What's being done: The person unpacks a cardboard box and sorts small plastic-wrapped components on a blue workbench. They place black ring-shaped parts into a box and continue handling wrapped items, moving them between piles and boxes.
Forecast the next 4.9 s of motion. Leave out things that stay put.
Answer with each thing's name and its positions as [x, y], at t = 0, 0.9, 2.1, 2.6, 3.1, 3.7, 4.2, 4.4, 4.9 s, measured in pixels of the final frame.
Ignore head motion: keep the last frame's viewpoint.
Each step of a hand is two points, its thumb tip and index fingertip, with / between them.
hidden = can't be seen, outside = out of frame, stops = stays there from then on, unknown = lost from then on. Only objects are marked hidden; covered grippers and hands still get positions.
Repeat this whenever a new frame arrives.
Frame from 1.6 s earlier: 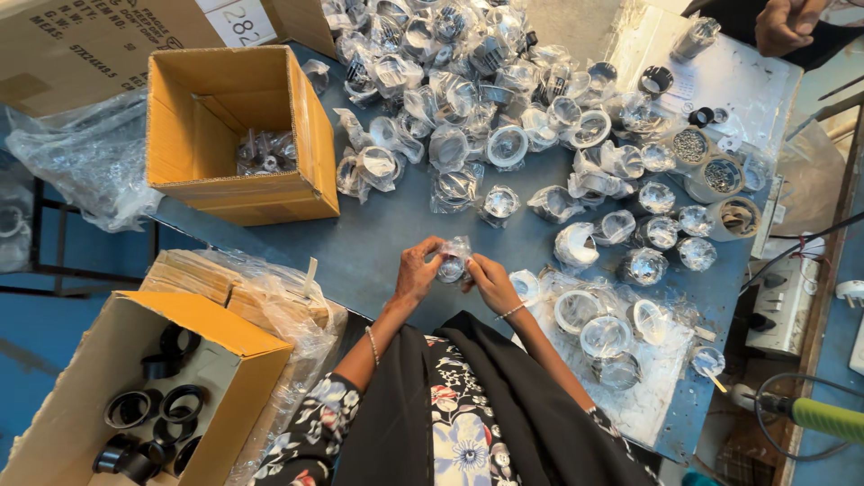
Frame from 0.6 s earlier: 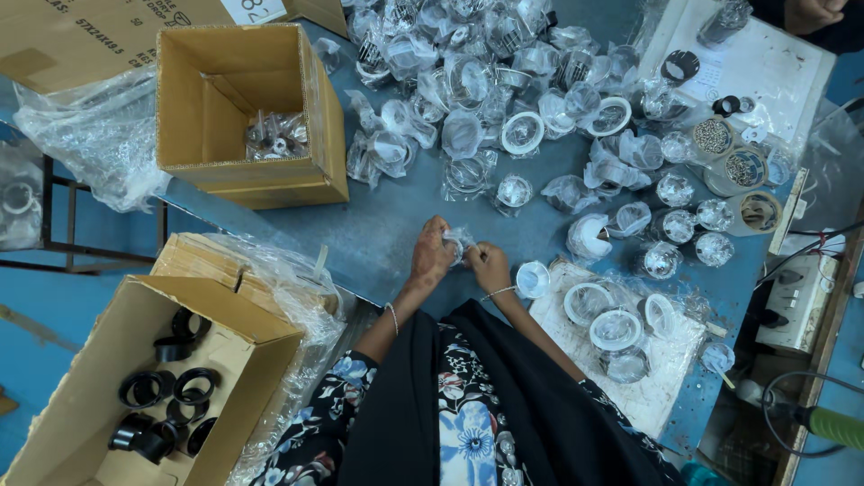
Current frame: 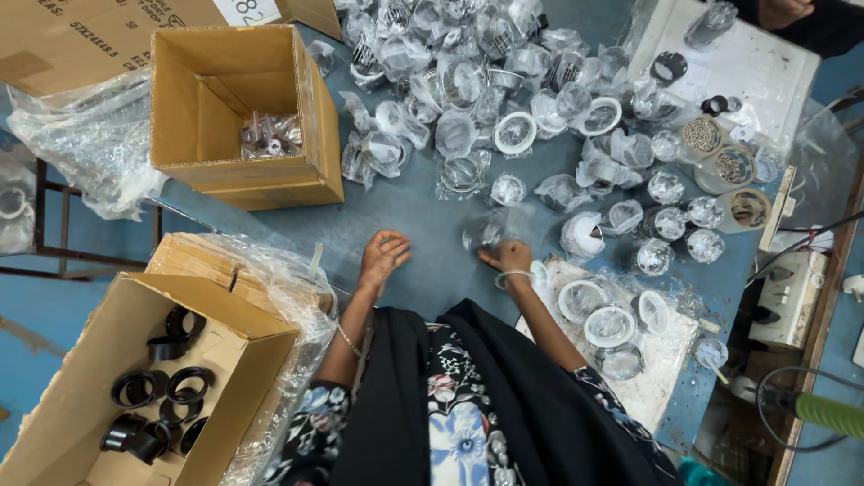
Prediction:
finned metal lamp housing: [483, 235] [453, 239] [456, 227] [548, 198] [756, 74] hidden hidden hidden hidden
clear plastic bag: [497, 228] [446, 235] [452, 216] [447, 199] [439, 221] [436, 228] [445, 239] [430, 236] [394, 258]
left hand: [408, 244]/[409, 221] [443, 220]/[442, 217] [441, 197]/[449, 196] [425, 170]/[426, 185] [416, 201]/[420, 205] [422, 212]/[430, 213] [448, 230]/[480, 234] [431, 222]/[462, 215] [400, 233]/[422, 228]
right hand: [482, 232]/[476, 242] [463, 236]/[462, 217] [476, 237]/[477, 223] [578, 216]/[577, 207] [776, 72]/[761, 87] [477, 215]/[481, 180] [461, 219]/[473, 210] [428, 248]/[435, 210] [404, 279]/[408, 241]

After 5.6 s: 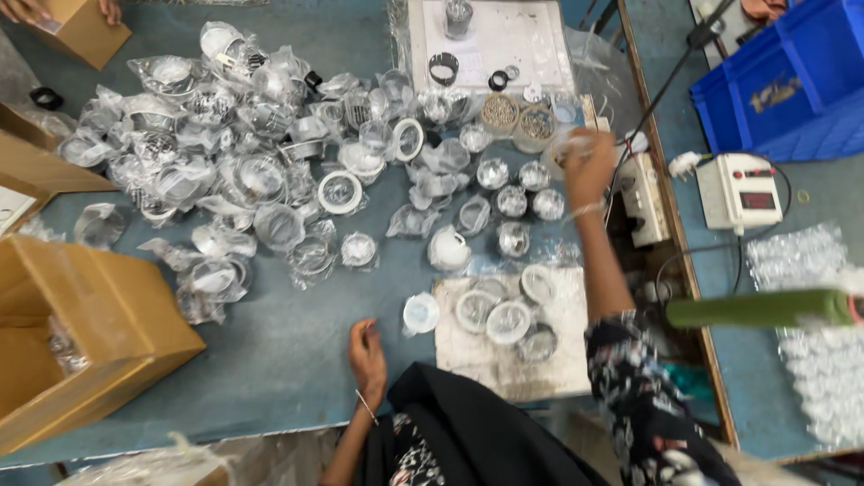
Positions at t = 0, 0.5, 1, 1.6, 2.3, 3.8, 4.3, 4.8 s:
small plastic-wrapped part: hidden hidden hidden hidden [216, 291] [286, 325] [303, 317] [326, 310]
bunch of plastic-wrapped parts: [216, 277] [216, 277] [216, 277] [216, 277] [215, 279] [352, 311] [380, 294] [387, 287]
left hand: [373, 328]/[373, 320] [367, 361]/[361, 351] [364, 344]/[357, 332] [383, 328]/[379, 319] [321, 360]/[322, 350] [284, 314]/[288, 307] [287, 312]/[299, 297] [318, 298]/[335, 296]
right hand: [576, 146]/[579, 135] [603, 105]/[601, 97] [613, 125]/[617, 126] [522, 118]/[519, 109] [238, 286]/[205, 266] [356, 314]/[345, 292] [392, 282]/[380, 272] [401, 264]/[380, 267]

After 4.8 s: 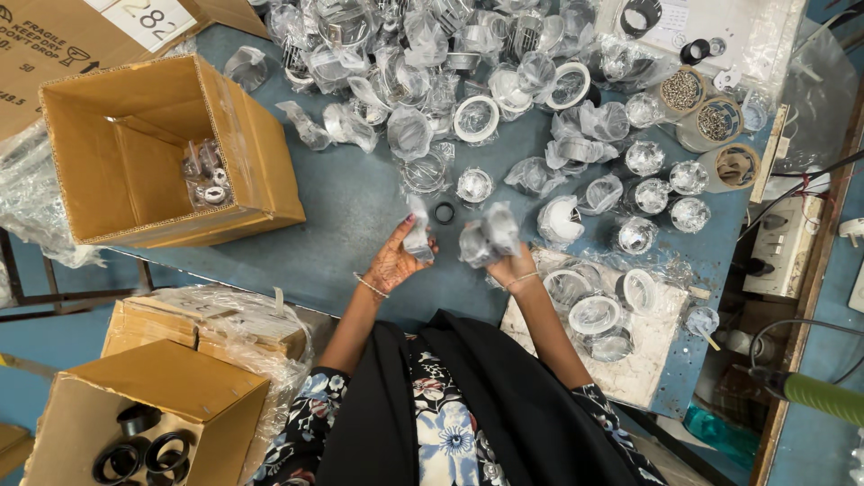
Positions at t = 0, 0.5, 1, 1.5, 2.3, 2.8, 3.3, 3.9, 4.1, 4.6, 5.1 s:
small plastic-wrapped part: [417, 232] [433, 232] [495, 216] [601, 159] hidden hidden hidden hidden hidden hidden hidden
bunch of plastic-wrapped parts: [489, 236] [479, 235] [510, 237] [611, 158] [606, 169] stops
black plastic ring: [443, 212] [443, 212] [443, 212] [442, 212] [236, 176] [89, 402] hidden hidden hidden hidden hidden
wrapped white trim ring: [424, 173] [424, 173] [424, 173] [424, 173] [424, 173] [424, 173] [427, 204] [452, 277] [446, 275] [450, 280] [620, 259]
left hand: [415, 218]/[429, 222] [431, 228]/[431, 218] [477, 215]/[488, 196] [442, 215]/[434, 191] [244, 153]/[234, 147] [117, 379]/[98, 389] [137, 393]/[130, 383] [444, 281]/[451, 269] [442, 274]/[442, 260] [439, 275]/[437, 265] [460, 221]/[436, 182]
right hand: [505, 216]/[482, 211] [486, 235]/[491, 220] [508, 228]/[517, 199] [596, 167]/[633, 137] [485, 233]/[493, 206] [441, 199]/[440, 181] [414, 218]/[417, 204] [496, 275]/[498, 285] [484, 280]/[487, 281] [460, 285]/[456, 270] [629, 253]/[627, 247]

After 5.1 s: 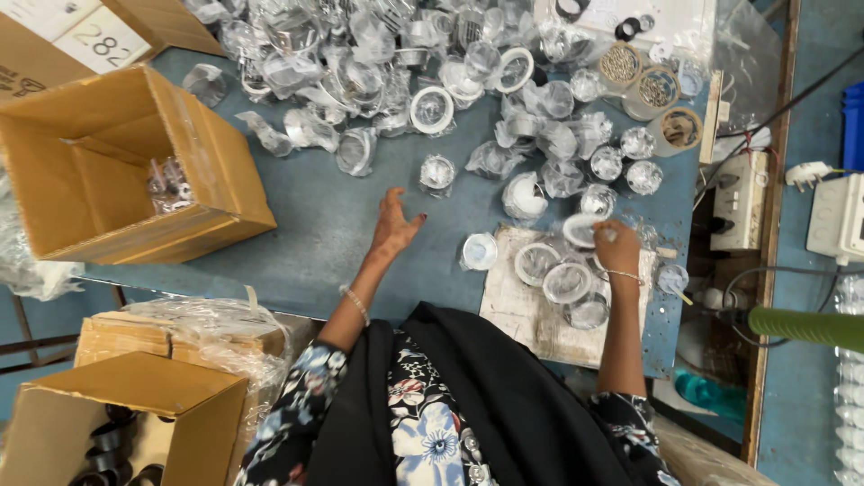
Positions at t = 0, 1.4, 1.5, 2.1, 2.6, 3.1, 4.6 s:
wrapped reflector lamp housing: [436, 173] [654, 87] [639, 97] hidden hidden hidden hidden
wrapped white trim ring: [432, 109] [432, 109] [432, 109] [432, 109] [386, 161] [354, 181] [343, 185]
wrapped white trim ring: [513, 69] [513, 69] [513, 69] [503, 64] [424, 144] [429, 238] [438, 251]
wrapped white trim ring: hidden [464, 86] [464, 86] [464, 86] [464, 86] [464, 86] [407, 198]
left hand: [430, 214]/[403, 180] [395, 190]/[394, 182] [393, 192]/[393, 185] [380, 182]/[363, 161] [409, 188]/[399, 151] [380, 186]/[380, 158] [403, 187]/[407, 187]
right hand: [596, 225]/[593, 220] [632, 95]/[677, 78] [612, 109]/[657, 87] [491, 89]/[499, 62] [433, 154]/[434, 126] [444, 236]/[445, 214] [472, 265]/[473, 256]

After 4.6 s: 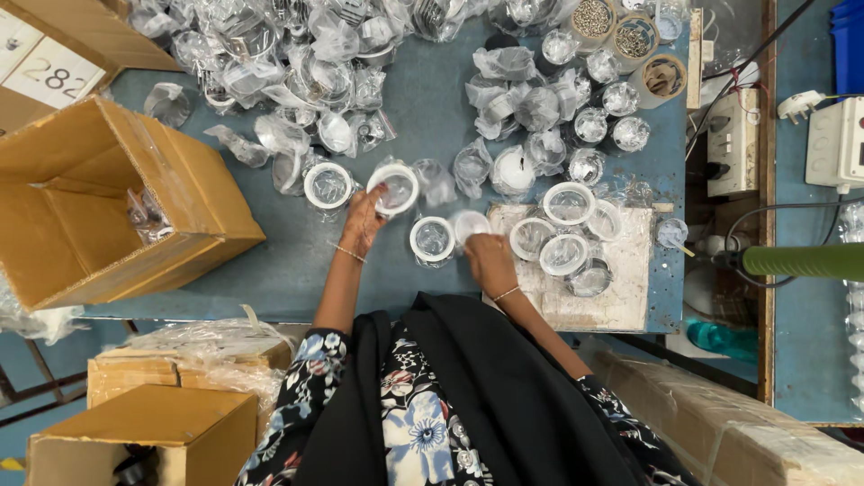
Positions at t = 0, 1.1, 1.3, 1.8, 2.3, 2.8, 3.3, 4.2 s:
wrapped white trim ring: [327, 185] [325, 189] [363, 181] [641, 236] [620, 281] [628, 279] stops
wrapped white trim ring: [432, 239] [432, 239] [432, 239] [432, 237] [422, 237] [496, 226] [552, 254] hidden
wrapped white trim ring: [393, 189] [596, 239] [596, 242] [596, 242] [596, 242] hidden hidden hidden
small wrapped white cap: [470, 228] [468, 229] [468, 229] [468, 229] [468, 229] [469, 229] [470, 228] [515, 169]
left hand: [387, 178]/[391, 177] [334, 205]/[325, 194] [367, 205]/[358, 191] [449, 239]/[442, 202] [417, 240]/[406, 233] [483, 232]/[480, 219] [469, 227]/[450, 207] [510, 140]/[502, 152]
right hand: [468, 247]/[467, 238] [602, 230]/[613, 207] [610, 226]/[632, 199] [653, 240]/[663, 231] [618, 264]/[631, 233] [573, 247]/[584, 218] [575, 194]/[592, 179] [534, 195]/[537, 180]

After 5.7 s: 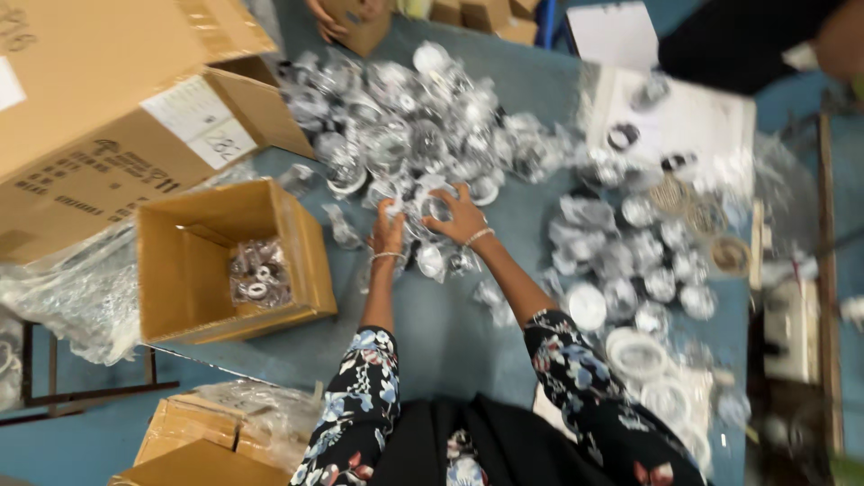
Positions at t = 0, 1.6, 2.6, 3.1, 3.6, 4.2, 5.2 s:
black plastic ring: [392, 245] [392, 245] [392, 245] [392, 245] [471, 243] [277, 405] hidden
wrapped clear round part: hidden hidden [447, 262] [452, 265] [407, 322] hidden [408, 329]
left hand: [405, 207]/[393, 192] outside [445, 278]/[426, 244] [446, 272]/[433, 255] [388, 311]/[382, 302] [399, 324]/[384, 317] [396, 324]/[394, 311]
right hand: [416, 221]/[426, 187] [337, 252]/[349, 210] [476, 265]/[491, 233] [500, 253]/[512, 239] [469, 246]/[474, 241] [263, 431]/[233, 416] [496, 239]/[505, 229]

